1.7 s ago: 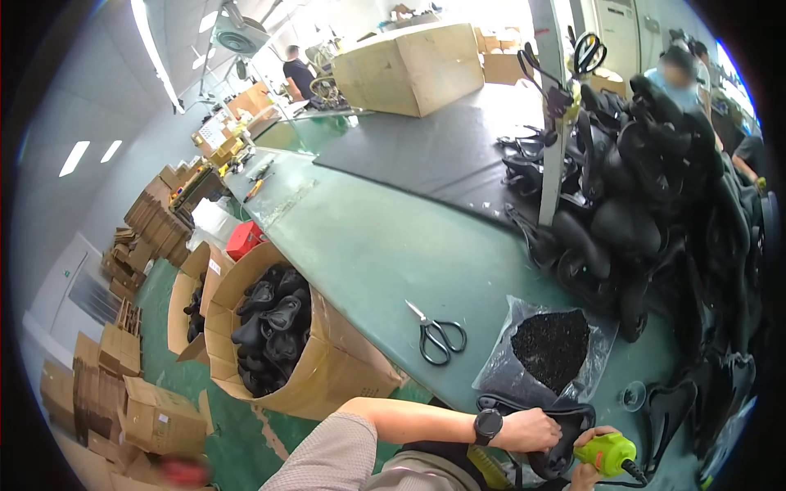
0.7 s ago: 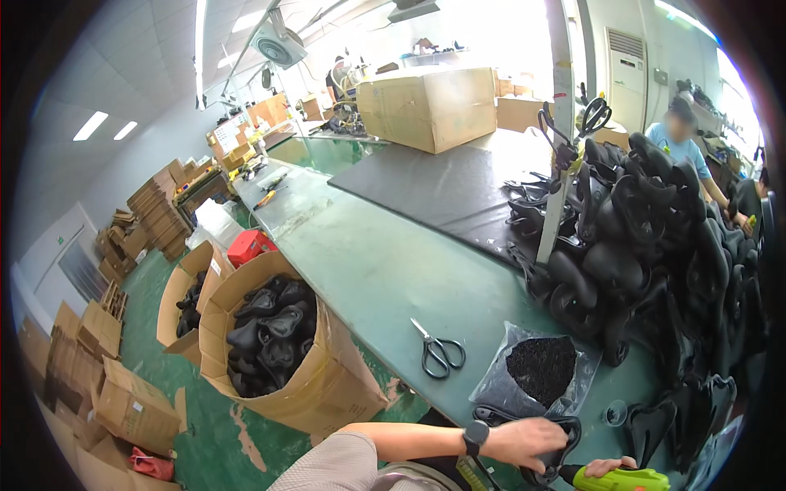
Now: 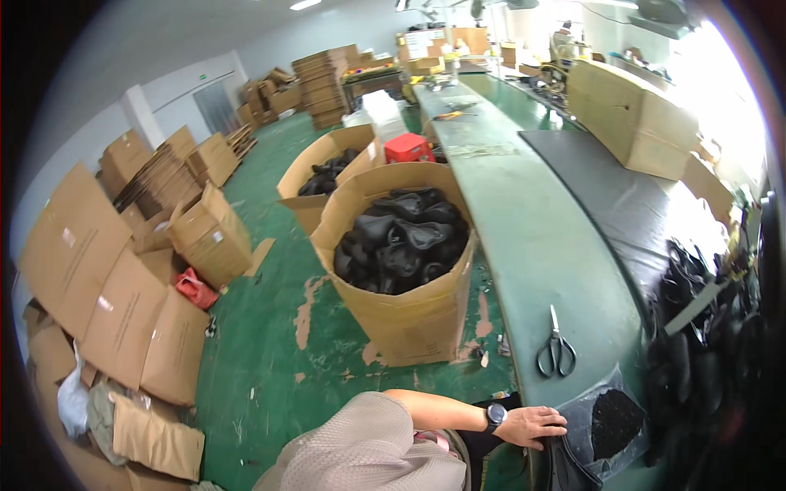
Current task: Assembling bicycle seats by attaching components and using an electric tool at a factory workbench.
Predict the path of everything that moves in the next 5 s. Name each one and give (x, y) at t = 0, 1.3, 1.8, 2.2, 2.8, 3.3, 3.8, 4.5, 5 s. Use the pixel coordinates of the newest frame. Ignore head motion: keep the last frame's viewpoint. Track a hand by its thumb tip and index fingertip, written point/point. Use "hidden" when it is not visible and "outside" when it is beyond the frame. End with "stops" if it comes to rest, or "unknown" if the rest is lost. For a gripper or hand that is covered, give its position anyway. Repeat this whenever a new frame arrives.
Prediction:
left hand: (536, 448)/(565, 429) (553, 442)/(573, 424) (604, 408)/(603, 400) (610, 408)/(608, 402) outside outside outside outside outside

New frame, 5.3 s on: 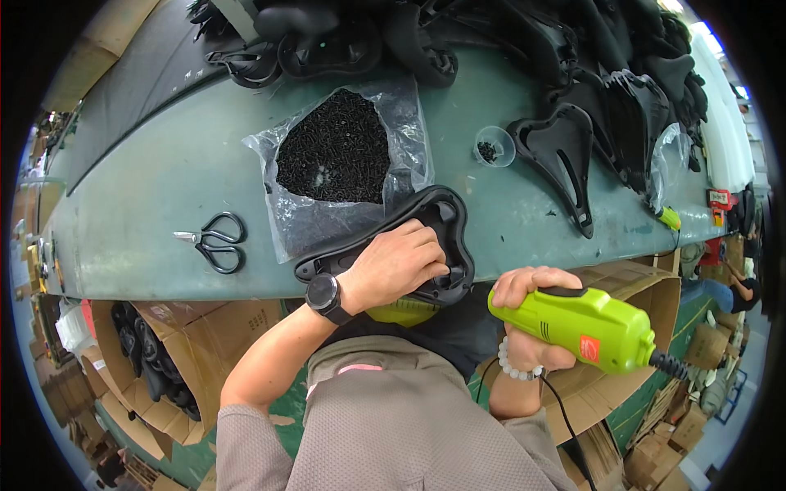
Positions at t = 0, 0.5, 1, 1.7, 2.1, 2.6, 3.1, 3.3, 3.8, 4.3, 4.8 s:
lime green electric screwdriver: (572, 325) (558, 337) (581, 337) (573, 341) (564, 322) (539, 331) (582, 351) (581, 347) (568, 272) (551, 236) (536, 241)
black bicycle saddle with base fitted: (398, 249) (395, 252) (390, 249) stops
left hand: (444, 271)/(435, 262) (440, 268)/(436, 259) (447, 285)/(451, 272) (303, 154)/(299, 149) (354, 193)/(352, 195) (429, 266)/(426, 259) (427, 281)/(430, 273) (424, 282)/(427, 275) (307, 151)/(294, 134) (380, 197)/(375, 190) (423, 239)/(418, 227)
right hand: (559, 371)/(541, 275) (520, 381)/(515, 269) (581, 420)/(562, 275) (573, 419)/(543, 281) (576, 383)/(526, 262) (526, 412)/(483, 285) (591, 442)/(588, 299) (594, 439)/(585, 301) (566, 354)/(537, 191) (548, 306)/(506, 166) (516, 300)/(489, 173)

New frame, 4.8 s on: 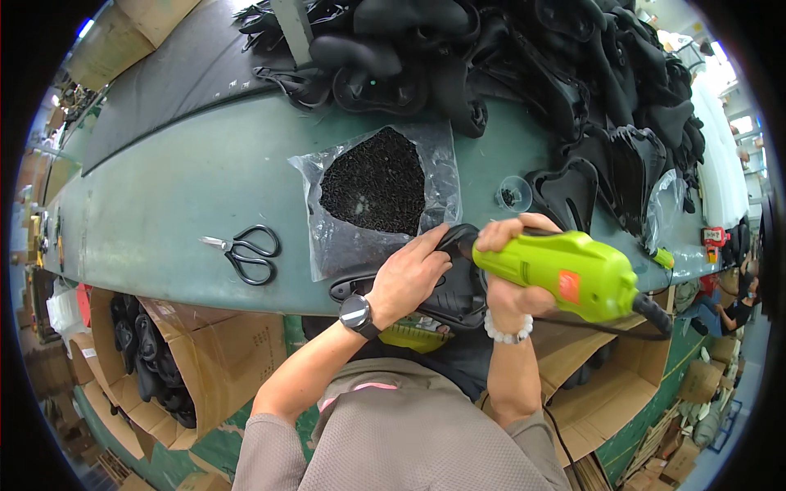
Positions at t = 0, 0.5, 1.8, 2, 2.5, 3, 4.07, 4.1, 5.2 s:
lime green electric screwdriver: (555, 270) (567, 300) (502, 290) (511, 308) (499, 308) (473, 337) (558, 340) (572, 340) (580, 316)
black bicycle saddle with base fitted: (420, 280) (418, 281) (408, 277) (408, 279) (408, 279) (412, 277) (448, 278) (454, 283) hidden
left hand: (447, 271)/(444, 260) (447, 283)/(447, 272) (411, 285)/(407, 276) (416, 300)/(412, 262) (335, 182)/(330, 182) (404, 291)/(398, 286) (422, 312)/(426, 285) (421, 310)/(422, 277) (244, 290)/(228, 275)
right hand: (541, 314)/(520, 217) (577, 360)/(532, 246) (506, 340)/(465, 237) (506, 363)/(475, 258) (494, 354)/(456, 259) (431, 386)/(426, 288) (544, 376)/(519, 286) (566, 378)/(531, 287) (614, 319)/(580, 288)

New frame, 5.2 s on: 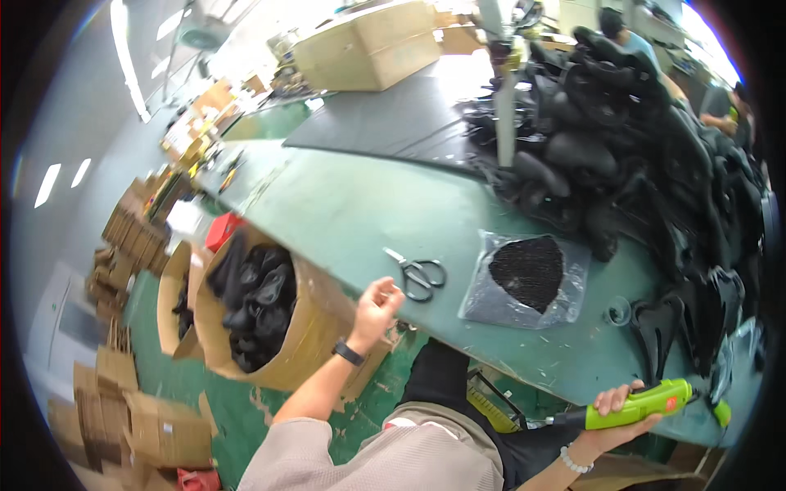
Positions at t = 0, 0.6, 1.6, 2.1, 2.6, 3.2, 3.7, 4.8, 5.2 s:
lime green electric screwdriver: (632, 406) (622, 410) (613, 430) (586, 384) (603, 380) (617, 373) (616, 371) (610, 384) (616, 382)
black bicycle saddle with green dot: (599, 227) (599, 227) (585, 203) (511, 334) (510, 316) (525, 322) (498, 288) (530, 351) (534, 351)
left hand: (399, 296)/(392, 281) (624, 354)/(634, 332) (564, 192)/(573, 201) (506, 370)/(512, 362) (475, 334)/(477, 299) (487, 349)/(497, 314) (470, 290)/(479, 276) (482, 339)/(480, 334) (481, 335)/(482, 327)
right hand: (659, 415)/(639, 380) (638, 418)/(621, 395) (626, 439)/(612, 414) (588, 377)/(582, 365) (611, 371)/(597, 362) (632, 366)/(610, 359) (631, 366)/(608, 359) (622, 380)/(604, 369) (628, 382)/(609, 368)

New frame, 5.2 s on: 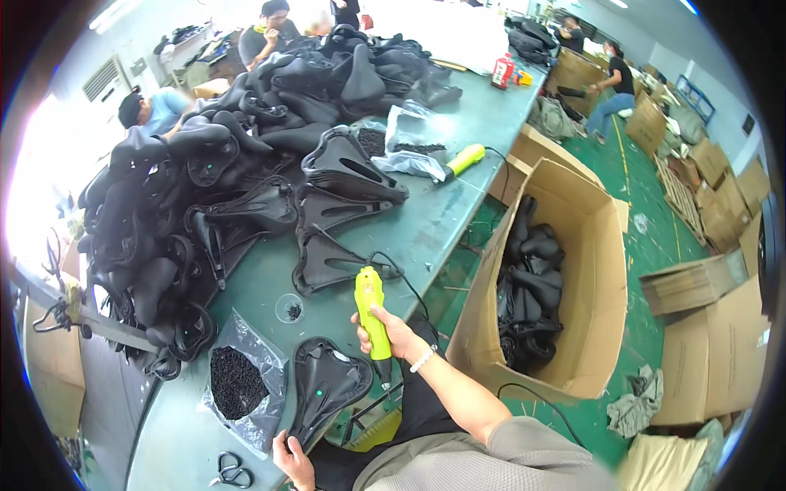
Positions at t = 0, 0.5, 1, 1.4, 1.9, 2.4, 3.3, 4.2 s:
lime green electric screwdriver: (372, 317) (378, 318) (378, 322) (413, 324) (423, 326) (425, 321) (423, 336) (360, 322)
black bicycle saddle with green dot: (323, 387) (328, 386) (323, 371) stops
black slotted plastic saddle base: (332, 263) (332, 263) (332, 263) (343, 246) (307, 255) (383, 322) (370, 325) (325, 370)
left hand: (290, 437)/(286, 432) (286, 426)/(275, 422) (329, 301)/(320, 286) (326, 276)/(324, 272) (306, 268)/(303, 264) (323, 337)/(301, 311) (339, 376)/(335, 364) (289, 386)/(286, 370)
right hand: (375, 305)/(356, 321) (382, 306)/(361, 322) (383, 312)/(360, 325) (425, 311)/(392, 323) (438, 307)/(406, 320) (410, 336)/(406, 336) (391, 363)/(391, 349) (353, 350)/(366, 329)

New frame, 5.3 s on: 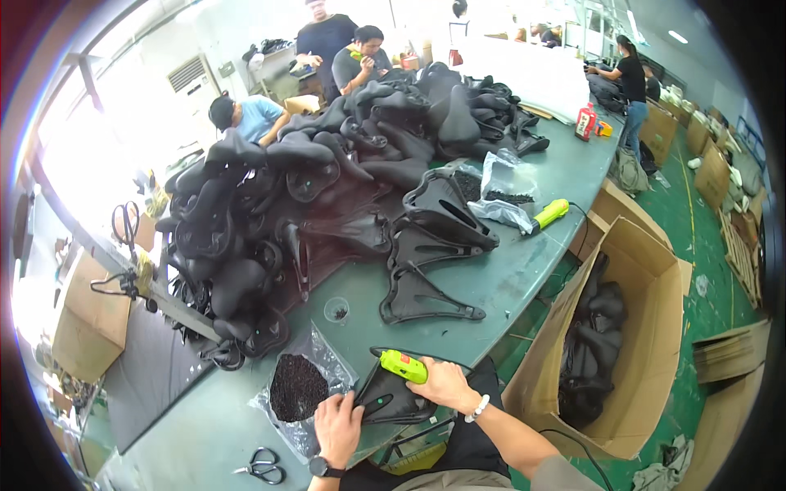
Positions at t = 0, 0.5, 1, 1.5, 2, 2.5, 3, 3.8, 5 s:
lime green electric screwdriver: (404, 367) (399, 361) (394, 362) (403, 361) (415, 361) (411, 359) (407, 362) (458, 381) (337, 448)
black slotted plastic saddle base: (393, 394) (385, 395) (380, 399) (378, 398) (391, 397) (382, 398) (387, 399) (397, 392) (392, 384)
left hand: (359, 411)/(349, 395) (384, 428)/(374, 407) (554, 433)/(570, 407) (543, 378)/(547, 346) (357, 411)/(344, 399) (341, 437)/(330, 424) (342, 440)/(332, 429) (371, 435)/(364, 422) (377, 434)/(372, 424)
right hand: (410, 383)/(421, 362) (402, 383)/(419, 366) (401, 383)/(418, 367) (404, 381)/(422, 363) (409, 384)/(429, 367) (407, 381)/(429, 361) (404, 385)/(423, 362) (489, 389)/(436, 362) (342, 482)/(321, 432)

